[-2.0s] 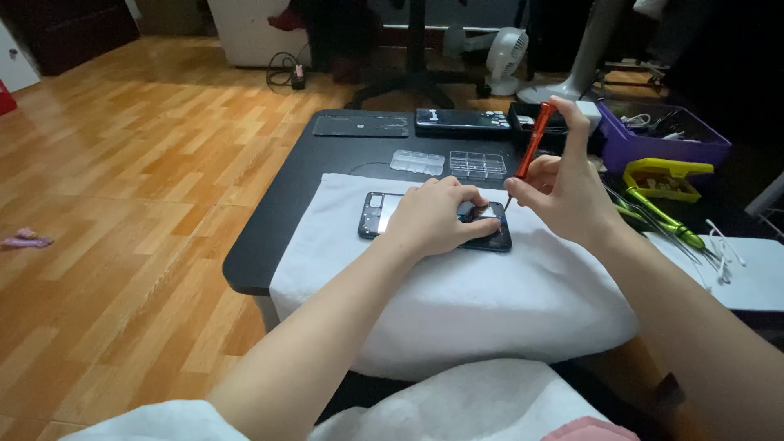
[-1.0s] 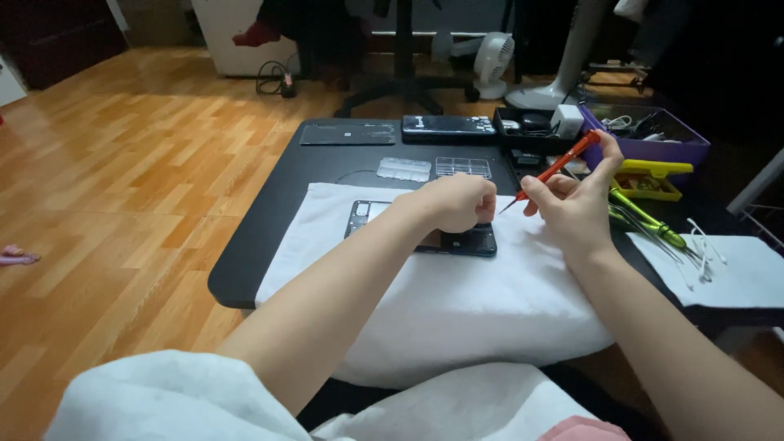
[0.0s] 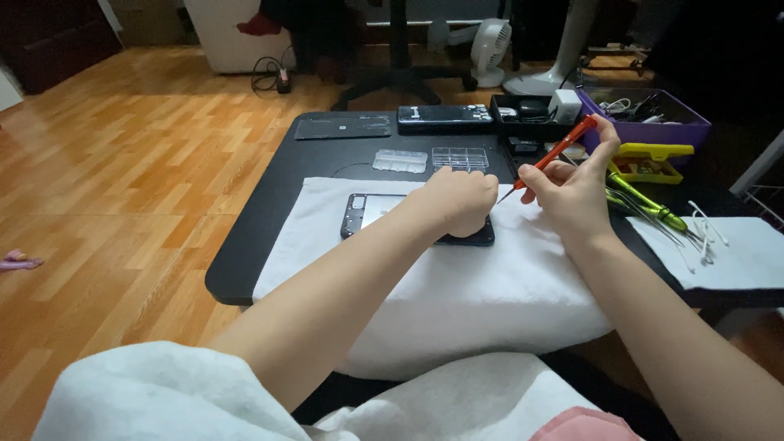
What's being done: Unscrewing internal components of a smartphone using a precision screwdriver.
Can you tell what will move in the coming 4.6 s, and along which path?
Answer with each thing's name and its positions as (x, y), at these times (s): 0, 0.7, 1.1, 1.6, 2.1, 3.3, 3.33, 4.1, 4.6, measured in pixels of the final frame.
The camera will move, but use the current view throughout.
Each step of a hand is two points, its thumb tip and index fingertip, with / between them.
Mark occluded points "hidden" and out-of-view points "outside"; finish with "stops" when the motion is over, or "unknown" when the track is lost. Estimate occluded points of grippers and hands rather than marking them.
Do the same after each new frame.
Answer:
red precision screwdriver: (549, 158) (529, 154) (515, 150) (506, 148) (506, 149) (552, 159) stops
right hand: (524, 173)/(589, 114) (499, 177)/(567, 111) (493, 177)/(544, 100) (496, 182)/(532, 93) (501, 179)/(524, 90) (530, 179)/(590, 114) stops

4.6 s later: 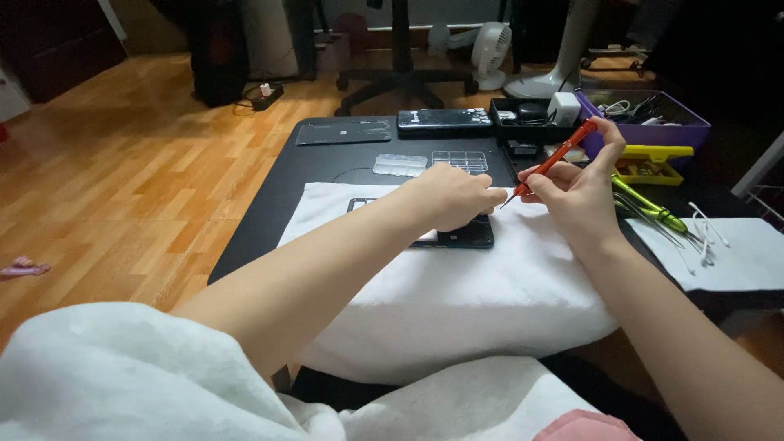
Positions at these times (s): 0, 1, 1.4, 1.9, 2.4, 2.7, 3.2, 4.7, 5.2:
red precision screwdriver: (549, 163) (528, 147) (513, 153) (517, 153) (508, 152) (504, 152) (504, 152) (552, 157) (557, 160)
left hand: (479, 204)/(490, 201) (458, 208)/(455, 187) (464, 225)/(463, 206) (466, 227)/(464, 206) (467, 225)/(462, 206) (466, 226)/(462, 204) (467, 224)/(463, 204) (468, 209)/(477, 210) (431, 150)/(430, 156)
right hand: (530, 181)/(583, 118) (506, 171)/(565, 100) (494, 173)/(538, 101) (499, 173)/(547, 99) (493, 177)/(532, 101) (491, 176)/(524, 97) (489, 179)/(522, 95) (533, 171)/(597, 115) (537, 176)/(605, 118)

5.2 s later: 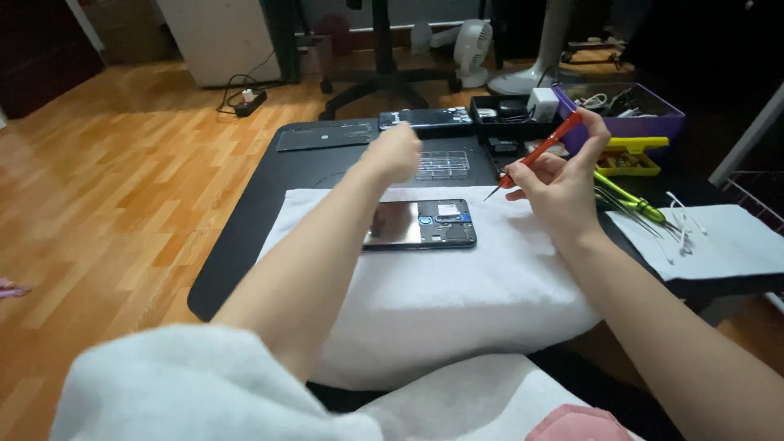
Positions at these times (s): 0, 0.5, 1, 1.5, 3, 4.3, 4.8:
red precision screwdriver: (534, 154) (533, 152) (514, 162) (499, 164) (482, 160) stops
left hand: (411, 149)/(410, 155) (416, 164)/(410, 155) (430, 189)/(429, 181) (433, 207)/(433, 199) (431, 208)/(428, 198) (474, 251)/(435, 202) (475, 252)/(436, 201)
right hand: (515, 171)/(578, 111) (511, 168)/(573, 109) (493, 182)/(548, 110) (475, 185)/(521, 115) (482, 185)/(492, 112) (464, 186)/(489, 108) (461, 192)/(492, 106)

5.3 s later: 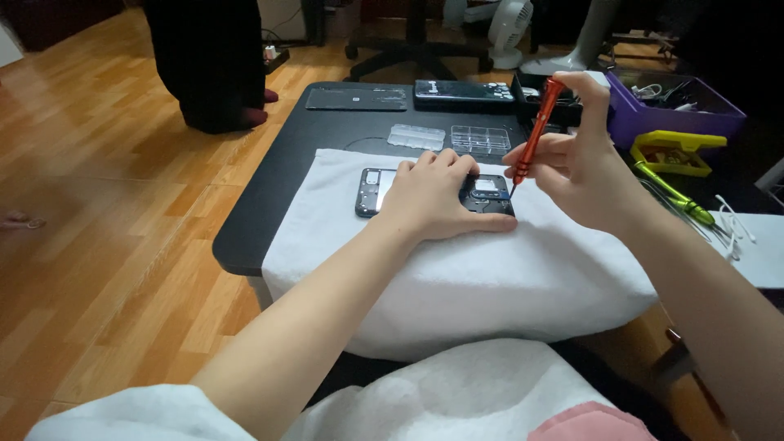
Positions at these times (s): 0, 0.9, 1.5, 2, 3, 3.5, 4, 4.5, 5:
right hand: (540, 171)/(554, 86) (494, 165)/(546, 68) (540, 170)/(559, 80) (526, 162)/(557, 69) (512, 168)/(559, 69) (524, 170)/(540, 74) (525, 164)/(559, 70) (510, 164)/(552, 69) (500, 169)/(558, 67)

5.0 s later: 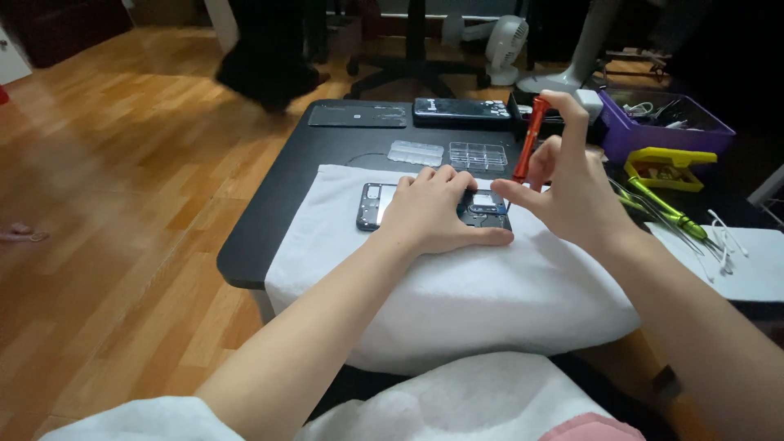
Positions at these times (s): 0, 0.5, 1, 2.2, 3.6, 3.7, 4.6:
red precision screwdriver: (526, 152) (530, 153) (524, 152) (587, 159) stops
left hand: (511, 245)/(472, 191) (511, 244)/(471, 191) (509, 245)/(470, 192) (499, 215)/(502, 217) (504, 219)/(508, 203) (501, 221)/(507, 203) (490, 219)/(506, 205)
right hand: (497, 186)/(551, 91) (516, 187)/(561, 91) (519, 193)/(547, 89) (569, 184)/(641, 115) (569, 184)/(642, 118) stops

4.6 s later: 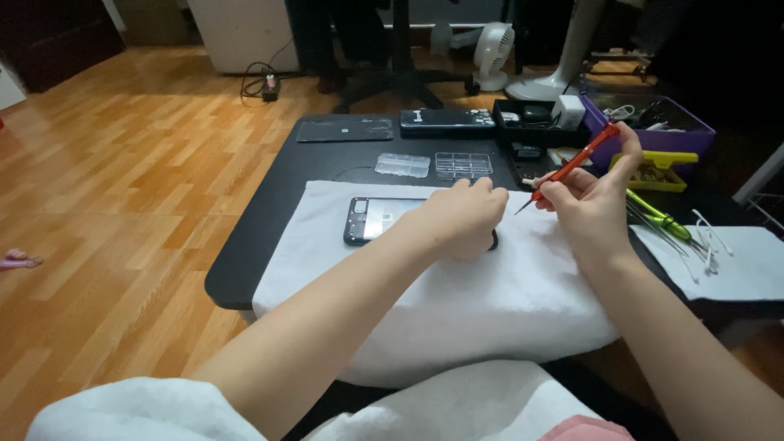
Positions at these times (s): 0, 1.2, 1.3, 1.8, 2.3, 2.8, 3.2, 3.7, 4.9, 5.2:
left hand: (474, 230)/(490, 215) (482, 236)/(486, 230) (480, 229)/(483, 228) (488, 232)/(488, 226) (483, 230)/(483, 224) (488, 231)/(488, 219) (482, 230)/(481, 226) (494, 223)/(488, 227) (475, 194)/(462, 203) (437, 161)/(441, 167)

